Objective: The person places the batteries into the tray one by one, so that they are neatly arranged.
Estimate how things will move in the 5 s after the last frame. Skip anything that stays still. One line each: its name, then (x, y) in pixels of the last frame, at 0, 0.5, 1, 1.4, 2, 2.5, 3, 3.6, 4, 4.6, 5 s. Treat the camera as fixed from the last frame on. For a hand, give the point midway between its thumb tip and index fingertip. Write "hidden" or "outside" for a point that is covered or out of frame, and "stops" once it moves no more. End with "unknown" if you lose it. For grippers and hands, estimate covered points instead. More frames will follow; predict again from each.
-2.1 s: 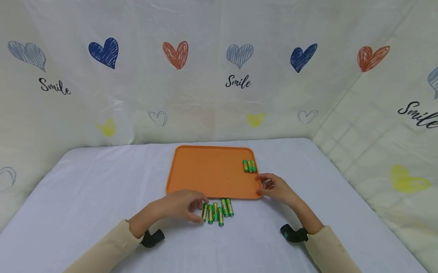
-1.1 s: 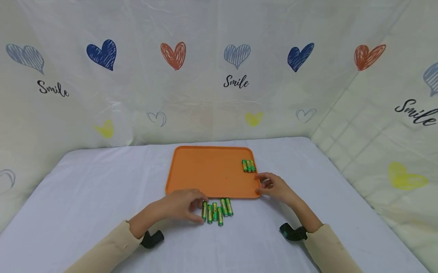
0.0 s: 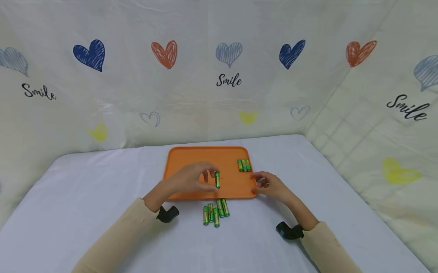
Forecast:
green and yellow battery: (218, 180) (224, 170) (228, 164) (231, 163) (235, 163) stops
left hand: (224, 183) (230, 172) (234, 168) (236, 165) (242, 166) (242, 166) (241, 167) (235, 168) (231, 173) (225, 184) (219, 198)

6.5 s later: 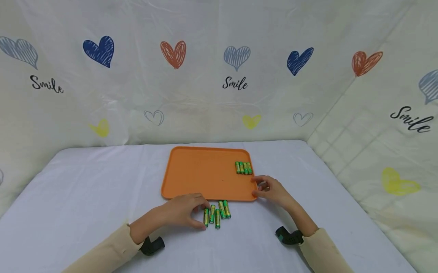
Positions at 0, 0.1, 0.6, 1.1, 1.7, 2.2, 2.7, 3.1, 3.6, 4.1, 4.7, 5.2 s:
green and yellow battery: (206, 218) (206, 218) (207, 214) (209, 202) (214, 184) (219, 174) (221, 165) (228, 160) (234, 163) (234, 168) stops
left hand: (214, 220) (214, 220) (214, 217) (215, 205) (220, 188) (224, 176) (227, 167) (234, 162) (240, 166) (241, 168) (241, 166) (236, 164)

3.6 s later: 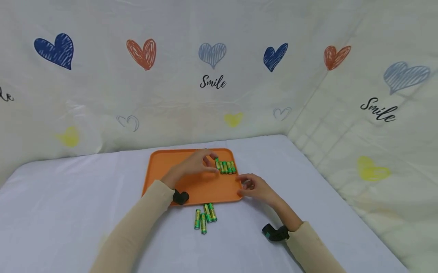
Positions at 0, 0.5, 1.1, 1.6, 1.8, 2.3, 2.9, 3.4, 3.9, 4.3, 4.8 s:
left hand: (223, 166) (225, 168) (225, 166) (219, 165) (218, 166) (216, 173) (208, 188) (203, 207) (203, 221) stops

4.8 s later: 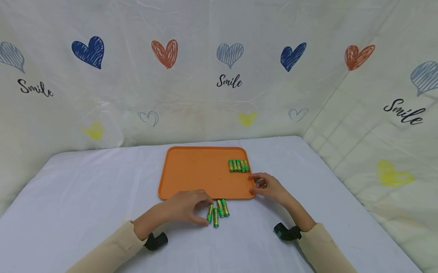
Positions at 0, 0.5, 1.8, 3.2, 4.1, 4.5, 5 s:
green and yellow battery: (210, 213) (209, 205) (219, 171) (227, 165) stops
left hand: (216, 216) (215, 208) (224, 175) (233, 167) (229, 165) (228, 165) (224, 180)

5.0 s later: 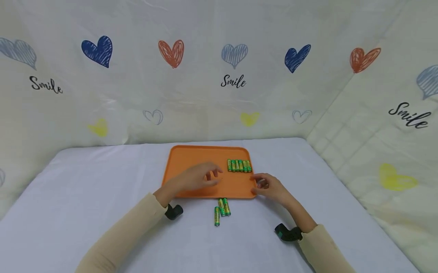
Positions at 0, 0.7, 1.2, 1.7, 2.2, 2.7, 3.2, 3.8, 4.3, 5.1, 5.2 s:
green and yellow battery: (217, 216) (217, 216) (217, 216) (218, 215) (219, 215) (218, 214) (220, 208) (224, 188) (226, 174) (227, 162) (227, 162)
left hand: (226, 179) (224, 205) (224, 216) (223, 218) (224, 217) (224, 216) (225, 210) (229, 191) (231, 176) (232, 164) (232, 165)

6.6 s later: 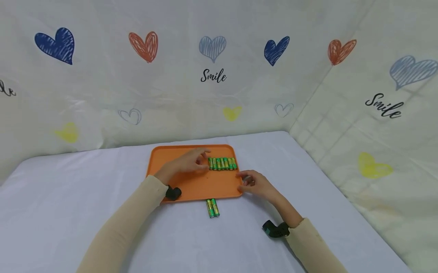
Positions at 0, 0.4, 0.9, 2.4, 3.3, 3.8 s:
left hand: (216, 160) (215, 162) (218, 173) (213, 208) (216, 214) (214, 213)

